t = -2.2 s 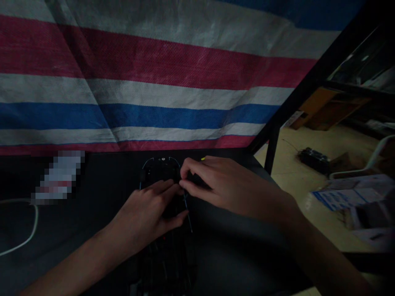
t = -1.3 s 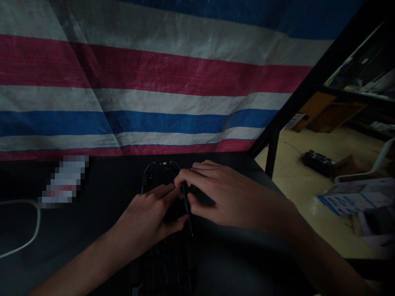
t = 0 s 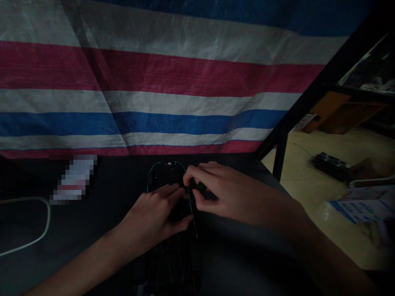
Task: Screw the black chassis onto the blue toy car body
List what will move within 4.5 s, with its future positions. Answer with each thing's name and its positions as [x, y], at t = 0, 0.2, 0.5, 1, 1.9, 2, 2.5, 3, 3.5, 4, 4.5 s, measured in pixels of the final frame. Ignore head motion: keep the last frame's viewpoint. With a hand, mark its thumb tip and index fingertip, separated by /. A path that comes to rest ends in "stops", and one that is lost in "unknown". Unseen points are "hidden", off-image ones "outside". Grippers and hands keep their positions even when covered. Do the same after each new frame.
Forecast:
black-handled screwdriver: [202, 190] [202, 190] [204, 198] [199, 193] [204, 197] [200, 188] [201, 190] [205, 192] [198, 186] [200, 188] [203, 190]
right hand: [196, 194]/[189, 193] [192, 190]/[188, 193] [192, 196]/[180, 196] [191, 198]/[187, 201] [193, 199]/[188, 197] [191, 194]/[190, 195] [192, 196]/[187, 194] [193, 195]/[189, 194] [191, 191]/[186, 189] [193, 194]/[189, 194] [197, 195]/[189, 190]

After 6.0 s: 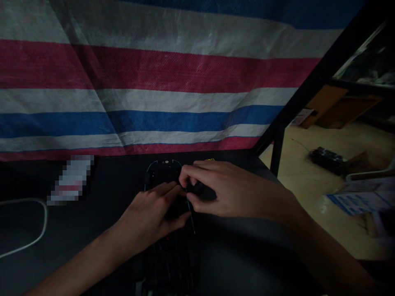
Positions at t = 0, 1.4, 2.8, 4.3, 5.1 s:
black-handled screwdriver: [201, 190] [195, 181] [206, 188] [196, 188] [181, 174]
right hand: [192, 196]/[187, 192] [187, 185]/[184, 183] [199, 192]/[192, 198] [187, 194]/[179, 190] [182, 170]/[175, 172]

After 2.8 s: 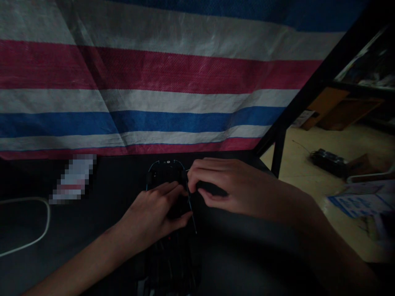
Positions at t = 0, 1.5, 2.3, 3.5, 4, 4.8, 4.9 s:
black-handled screwdriver: [209, 188] [199, 188] [183, 174] [193, 182] [195, 184] [191, 181] [189, 180]
left hand: [189, 213]/[188, 197] [187, 211]/[185, 198] [189, 212]/[187, 198] [186, 212]/[183, 203] [187, 212]/[186, 199] stops
right hand: [202, 192]/[194, 197] [190, 194]/[182, 189] [185, 170]/[178, 172] [199, 195]/[183, 208] [188, 189]/[182, 182] [188, 186]/[174, 193] [183, 179]/[176, 179]

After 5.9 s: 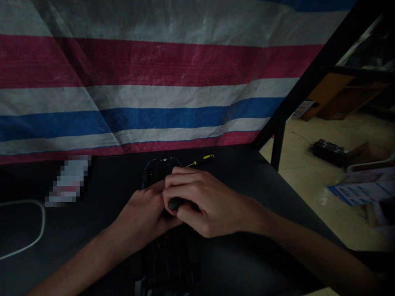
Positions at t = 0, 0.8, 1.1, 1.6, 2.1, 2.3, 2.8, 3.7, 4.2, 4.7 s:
black-handled screwdriver: [177, 203] [193, 173] [193, 182] [191, 176] [191, 173] [193, 177] [186, 172] [189, 168] [188, 178] [187, 175]
left hand: [178, 209]/[175, 207] [184, 211]/[184, 195] [185, 211]/[183, 198] [185, 210]/[184, 196] [184, 210]/[184, 196] [183, 210]/[182, 197] stops
right hand: [178, 205]/[175, 216] [176, 179]/[184, 192] [186, 191]/[180, 189] [196, 185]/[184, 187] [181, 176]/[179, 169] [189, 189]/[175, 177] [193, 186]/[184, 182] [183, 150]/[177, 161] [178, 191]/[172, 179] [192, 186]/[184, 194]

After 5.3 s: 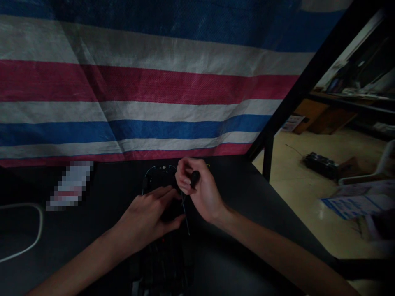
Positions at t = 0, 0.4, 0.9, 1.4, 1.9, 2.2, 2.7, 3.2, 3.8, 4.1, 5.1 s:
black-handled screwdriver: [194, 178] [187, 184] [196, 182] [195, 179] [192, 196] [192, 197] [192, 195] [192, 194] [194, 192] [197, 186] [210, 175]
left hand: [181, 216]/[181, 202] [180, 216]/[180, 202] [181, 216]/[182, 202] [180, 216]/[181, 204] [181, 216]/[183, 208] [182, 215]/[180, 206] [184, 209]/[180, 209] [184, 202]/[184, 204] [191, 205]/[187, 207] [193, 203]/[190, 208] [142, 190]/[143, 168]
right hand: [186, 164]/[184, 174] [173, 184]/[174, 187] [193, 192]/[190, 195] [192, 185]/[184, 169] [188, 198]/[181, 189] [187, 198]/[181, 190] [187, 199]/[181, 191] [186, 199]/[181, 191] [189, 195]/[182, 188] [193, 188]/[188, 179] [209, 165]/[210, 165]

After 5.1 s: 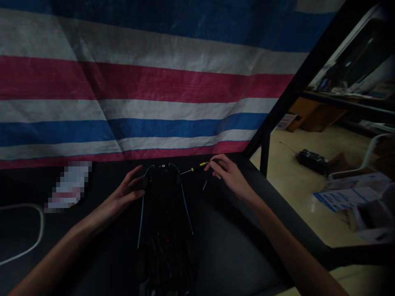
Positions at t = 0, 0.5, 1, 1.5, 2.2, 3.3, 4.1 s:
black-handled screwdriver: [210, 173] [144, 179] [140, 193] [137, 201] [140, 202] [143, 203] [144, 203]
left hand: [143, 189]/[144, 167] [142, 206]/[142, 170] stops
right hand: [210, 163]/[211, 163] [136, 188]/[136, 182] [131, 205]/[130, 196] [127, 208]/[124, 204] [129, 205]/[125, 202] [132, 207]/[128, 204] [131, 206]/[132, 206]

